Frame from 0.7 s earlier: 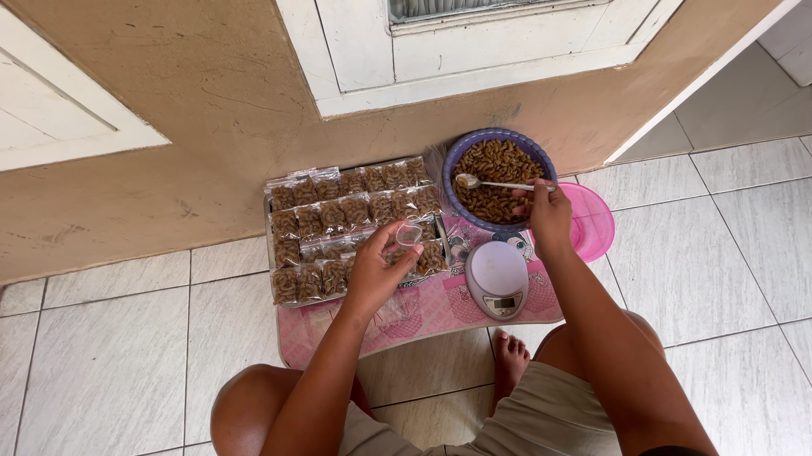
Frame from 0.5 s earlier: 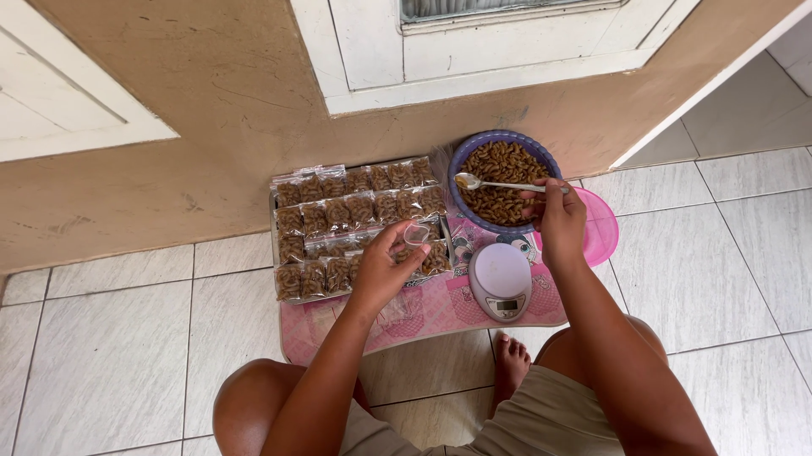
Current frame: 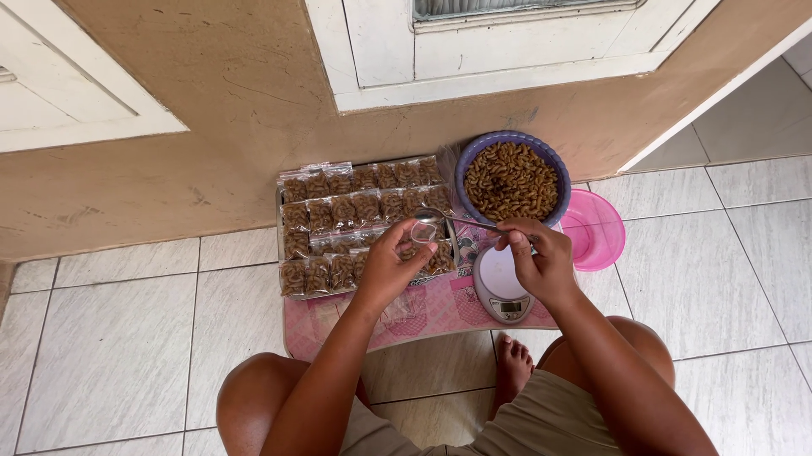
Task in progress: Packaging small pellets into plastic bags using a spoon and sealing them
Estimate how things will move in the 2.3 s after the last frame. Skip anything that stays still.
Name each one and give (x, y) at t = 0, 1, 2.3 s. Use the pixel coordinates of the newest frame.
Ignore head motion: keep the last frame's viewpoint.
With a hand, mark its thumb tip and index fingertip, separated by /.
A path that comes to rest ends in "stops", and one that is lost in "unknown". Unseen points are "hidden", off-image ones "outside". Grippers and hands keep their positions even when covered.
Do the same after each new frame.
metal spoon: (467, 222) (510, 194) (502, 191)
right hand: (514, 230)/(499, 225) (549, 192)/(534, 193) (546, 197)/(531, 192)

